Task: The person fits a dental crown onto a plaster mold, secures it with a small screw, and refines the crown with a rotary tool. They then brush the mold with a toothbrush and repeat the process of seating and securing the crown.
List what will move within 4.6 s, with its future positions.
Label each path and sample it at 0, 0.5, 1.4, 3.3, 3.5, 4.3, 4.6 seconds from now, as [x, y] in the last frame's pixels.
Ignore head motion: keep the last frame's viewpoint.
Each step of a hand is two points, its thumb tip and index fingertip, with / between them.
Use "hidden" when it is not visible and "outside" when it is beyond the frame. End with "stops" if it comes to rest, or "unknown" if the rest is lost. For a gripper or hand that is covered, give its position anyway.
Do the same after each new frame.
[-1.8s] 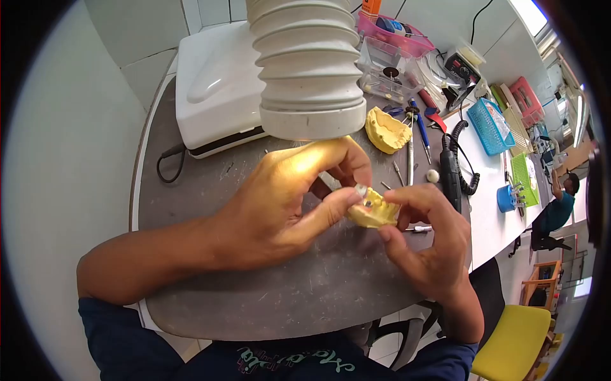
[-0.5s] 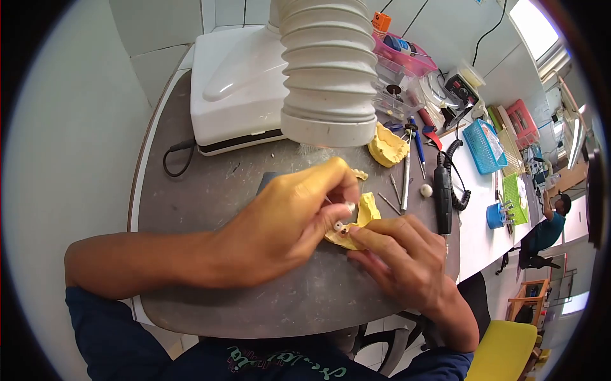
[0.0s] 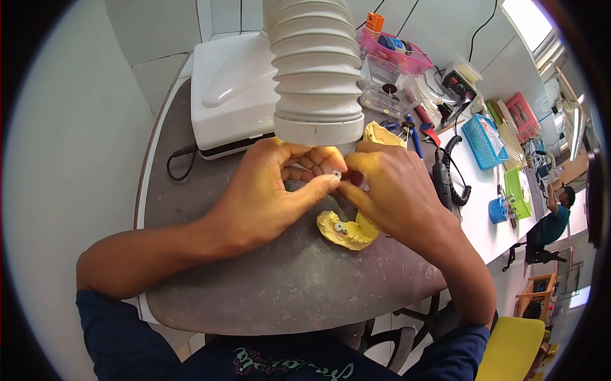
small white dental crown: [336, 175] [349, 233] [344, 236] hidden [343, 236] stops
small metal screwdriver: [408, 231] [408, 231] hidden [362, 238] [362, 237] [357, 238] [363, 240]
left hand: [337, 179]/[339, 163] [339, 233]/[343, 220] [333, 240]/[337, 221] unknown
right hand: [342, 184]/[352, 178] [375, 167]/[384, 163] [350, 238]/[358, 224] [365, 244]/[368, 226] [365, 243]/[369, 226] [367, 249]/[367, 230] [362, 250]/[370, 231]

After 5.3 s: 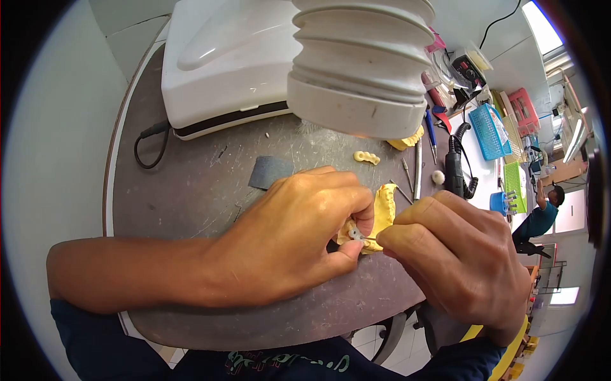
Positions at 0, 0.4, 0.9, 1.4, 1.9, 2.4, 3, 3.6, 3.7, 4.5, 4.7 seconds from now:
small metal screwdriver: [373, 239] [379, 241] [367, 250] [384, 268] [394, 277] [392, 271] [391, 265] [385, 263] stops
left hand: [347, 243]/[351, 220] [344, 241]/[352, 220] [346, 245]/[350, 224] [346, 246]/[355, 231] stops
right hand: [387, 255]/[395, 233] [378, 256]/[402, 240] [400, 273]/[388, 254] [386, 278]/[394, 262] [369, 282]/[402, 259] [374, 277]/[400, 260] [398, 274]/[403, 264] [386, 271]/[397, 258] [388, 271]/[397, 256] [389, 277]/[400, 260] [392, 276]/[408, 261]

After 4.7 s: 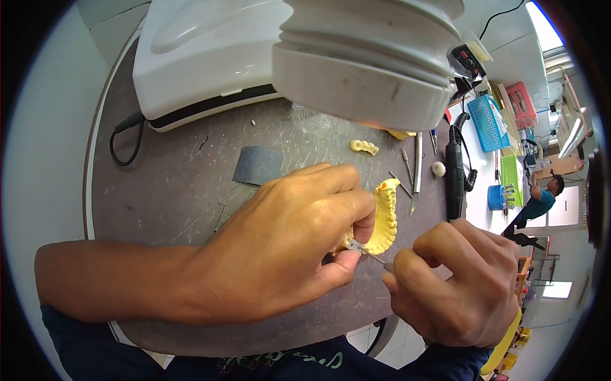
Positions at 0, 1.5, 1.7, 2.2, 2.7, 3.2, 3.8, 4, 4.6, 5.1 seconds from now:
small metal screwdriver: [384, 264] [416, 256] [409, 258] [408, 260] [417, 261] [426, 265] [421, 261] [421, 259] [421, 263] [398, 265]
right hand: [393, 278]/[411, 264] [386, 259]/[408, 223] [386, 264]/[403, 231] [390, 260]/[412, 244] [384, 270]/[421, 250] [394, 270]/[426, 254] [390, 269]/[417, 253] [392, 266]/[421, 249] [393, 269]/[423, 251] [387, 269]/[409, 254]

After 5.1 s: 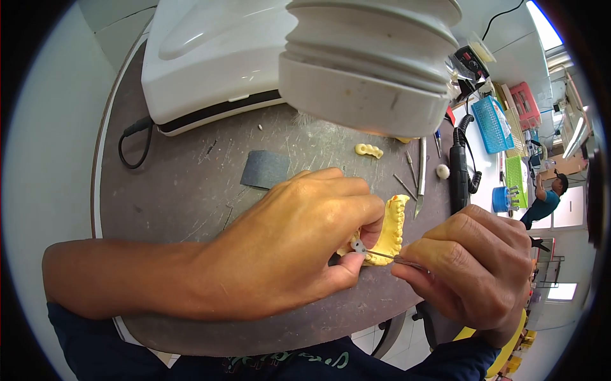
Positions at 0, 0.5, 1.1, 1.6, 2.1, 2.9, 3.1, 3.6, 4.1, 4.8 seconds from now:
small white dental crown: [359, 246] [359, 246] [360, 243] [359, 243] [360, 244] [362, 243] [364, 242] [378, 190] stops
small metal screwdriver: [401, 260] [378, 258] [371, 258] [370, 259] [378, 262] [443, 220] [425, 220] [434, 227] [434, 227] hidden
black rotary handpiece with coiled cord: [460, 178] [460, 178] [460, 178] [460, 178] [460, 178] [460, 178] [460, 178] [460, 178] [545, 189] [497, 239]
left hand: [347, 251]/[357, 236] [350, 250]/[360, 234] [352, 251]/[357, 231] [352, 249]/[356, 228] [351, 250]/[359, 230] [349, 251]/[358, 231] [349, 247]/[359, 229] [376, 200]/[375, 183] [372, 187]/[375, 171] [383, 198]/[369, 165]
right hand: [392, 269]/[413, 254] [385, 274]/[406, 258] [379, 281]/[409, 255] [369, 280]/[408, 250] [402, 270]/[417, 260] [441, 223]/[450, 216] [431, 221]/[439, 216] [449, 205]/[468, 223] [530, 181]/[507, 187] [406, 218]/[426, 198]

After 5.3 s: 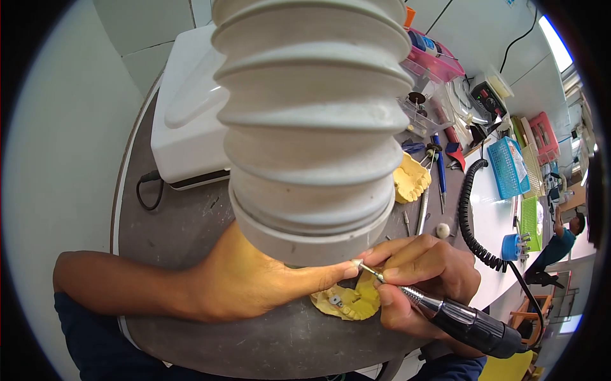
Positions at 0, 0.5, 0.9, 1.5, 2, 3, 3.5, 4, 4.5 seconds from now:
black rotary handpiece with coiled cord: [465, 322] [458, 324] [461, 324] [469, 323] [461, 325] [464, 327] [458, 330] [453, 332] [464, 325]
left hand: [354, 273]/[352, 233] [353, 272]/[351, 232] [349, 270]/[351, 242] [336, 264]/[345, 242] [336, 266]/[346, 245] [338, 261]/[342, 244] [335, 266]/[341, 249] stops
right hand: [364, 288]/[385, 274] [370, 284]/[384, 276] [368, 286]/[385, 277] [377, 292]/[395, 276] [369, 288]/[385, 276] [374, 291]/[390, 277] [370, 285]/[384, 275] stops

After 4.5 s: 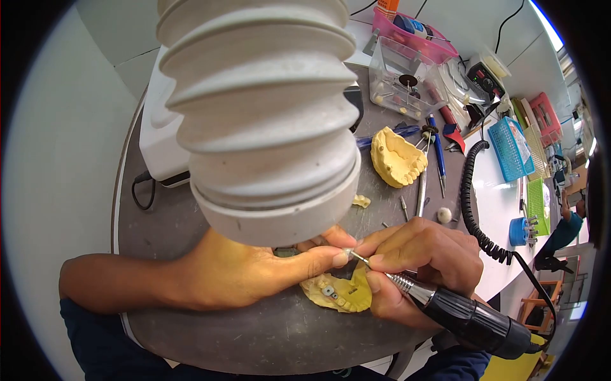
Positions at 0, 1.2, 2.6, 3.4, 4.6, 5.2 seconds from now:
yellow horseshoe-shaped plaster dental mold: [343, 292] [343, 292] [348, 299] [361, 286] [339, 286] [339, 286]
small white dental crown: [347, 251] [345, 268] [344, 285] [348, 271] [325, 205] [342, 284]
black rotary handpiece with coiled cord: [465, 316] [468, 222] [467, 230] stops
left hand: [326, 259]/[334, 241] [335, 276]/[342, 260] [336, 288]/[346, 275] [341, 273]/[342, 255] [329, 213]/[330, 190] [331, 280]/[338, 264]
right hand: [362, 273]/[377, 262] [459, 248]/[473, 231] [376, 316]/[378, 297] [380, 294]/[390, 274] [329, 244]/[334, 231] [420, 265]/[429, 261]

